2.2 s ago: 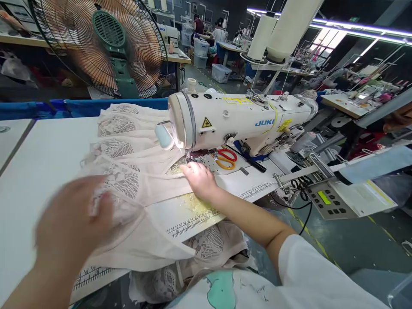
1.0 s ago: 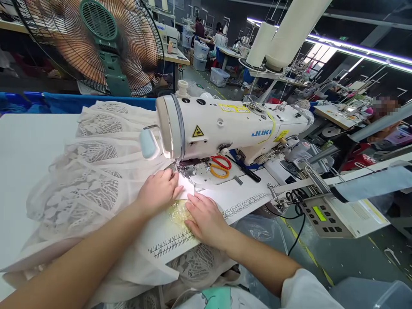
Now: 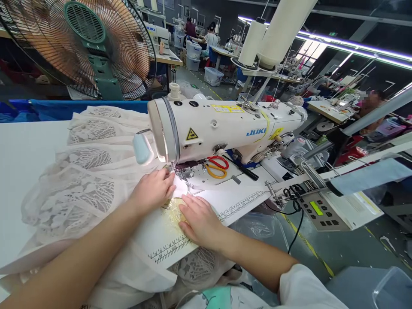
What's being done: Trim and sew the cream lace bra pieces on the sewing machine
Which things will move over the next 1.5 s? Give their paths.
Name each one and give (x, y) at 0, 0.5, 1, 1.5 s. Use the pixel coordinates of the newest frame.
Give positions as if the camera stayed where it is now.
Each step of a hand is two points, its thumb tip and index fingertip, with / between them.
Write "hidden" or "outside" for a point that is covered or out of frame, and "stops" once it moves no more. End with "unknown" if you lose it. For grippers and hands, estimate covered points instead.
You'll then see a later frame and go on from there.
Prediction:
cream lace bra: (90, 210) (96, 207) (97, 210) (97, 206)
left hand: (172, 184)/(173, 177) (163, 204)/(178, 193) (156, 198)/(177, 196) (157, 193)/(176, 191)
right hand: (178, 224)/(176, 209) (172, 223)/(170, 207) (193, 213)/(188, 206) (192, 213)/(187, 206)

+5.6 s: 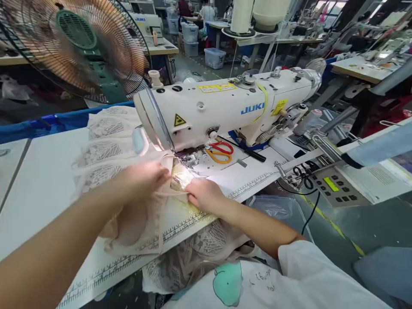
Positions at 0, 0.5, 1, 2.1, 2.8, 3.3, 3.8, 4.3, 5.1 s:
cream lace bra: (135, 215) (130, 214) (128, 202) (131, 220) (140, 225) (130, 219) (133, 214) (129, 212) (130, 209)
left hand: (174, 182)/(165, 192) (101, 210)/(109, 201) (93, 227)/(117, 214) (154, 174)/(152, 179) (173, 180)/(177, 174) (177, 184)/(180, 178) (179, 177)/(180, 171) stops
right hand: (189, 195)/(190, 196) (194, 174)/(185, 173) (212, 178)/(196, 178) (185, 172)/(181, 171) (172, 200)/(172, 188) (181, 215)/(176, 204) (181, 207)/(176, 196) (185, 196)/(182, 188) (186, 192)/(185, 187)

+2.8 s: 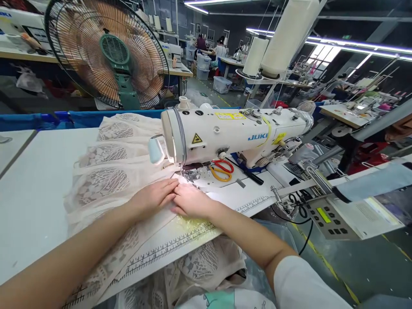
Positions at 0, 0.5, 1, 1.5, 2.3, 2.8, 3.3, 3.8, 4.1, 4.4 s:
cream lace bra: (132, 236) (126, 229) (130, 223) (125, 222) (124, 221) (108, 211) (110, 203) (105, 197) (111, 196) (114, 169)
cream lace bra: hidden hidden hidden hidden hidden hidden hidden (207, 258) (207, 258) (188, 279)
left hand: (175, 191)/(179, 186) (178, 197)/(181, 190) (181, 190)/(182, 183) (181, 190)/(183, 183) (180, 188)/(183, 183) (180, 197)/(184, 192) (175, 186)/(183, 184) (171, 178)/(178, 177) (161, 199)/(151, 210) (134, 225)/(130, 221)
right hand: (170, 213)/(171, 200) (178, 230)/(174, 218) (178, 221)/(175, 209) (185, 210)/(183, 201) (186, 206)/(185, 200) (185, 204)/(185, 194) (187, 201)/(185, 193) (186, 204)/(184, 194) (188, 215)/(186, 203) (215, 270)/(212, 265)

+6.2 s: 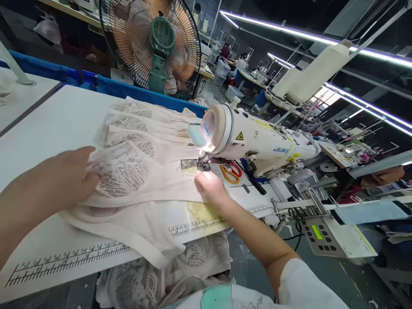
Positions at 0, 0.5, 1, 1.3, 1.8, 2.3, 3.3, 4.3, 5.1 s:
cream lace bra: (132, 189) (126, 185) (135, 180) (134, 177) (136, 176) (142, 170) (138, 167) (174, 206) (159, 197)
left hand: (94, 169)/(92, 152) (191, 186)/(194, 181) (197, 179)/(195, 172) (197, 178)/(196, 172) (196, 172)/(196, 168) (190, 184)/(199, 180) (183, 163)/(192, 166) unknown
right hand: (198, 183)/(196, 187) (198, 188)/(195, 186) (206, 201)/(201, 193) (205, 202)/(200, 195) (201, 199)/(198, 193) (199, 194)/(194, 189) (204, 193)/(198, 191) (227, 215)/(229, 218) (191, 192)/(189, 186)

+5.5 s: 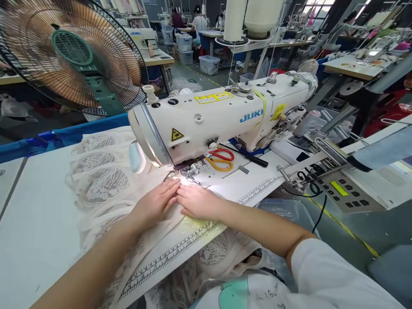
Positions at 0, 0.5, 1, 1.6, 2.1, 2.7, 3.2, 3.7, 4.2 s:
cream lace bra: (132, 236) (130, 233) (129, 234) (127, 232) (124, 229) (119, 227) (114, 218) (118, 210) (131, 182)
left hand: (177, 197)/(181, 187) (180, 190)/(182, 180) (181, 189)/(182, 180) (181, 188)/(181, 180) (179, 185)/(181, 178) (177, 197)/(187, 191) (168, 184)/(179, 180) (150, 206)/(146, 219) (127, 227)/(129, 215)
right hand: (179, 213)/(176, 198) (189, 211)/(186, 199) (189, 209)/(187, 200) (191, 206)/(188, 200) (189, 206)/(187, 196) (188, 206)/(185, 193) (189, 207)/(187, 196) (205, 247)/(197, 242) unknown

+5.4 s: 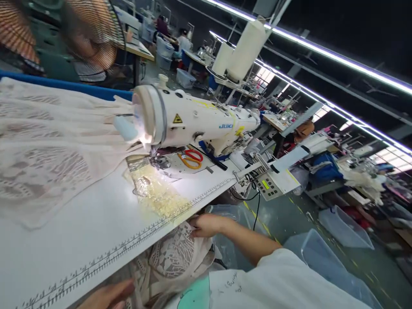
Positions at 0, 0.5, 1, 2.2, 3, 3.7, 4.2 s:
cream lace bra: (174, 255) (181, 232) (71, 219) (67, 208) (64, 201) (68, 198) (65, 195)
right hand: (187, 239)/(197, 231) (190, 217)/(181, 203) (160, 182)/(153, 182) (167, 198)/(162, 193) (157, 195)/(152, 191) (163, 195)/(158, 194) (152, 208)/(153, 202)

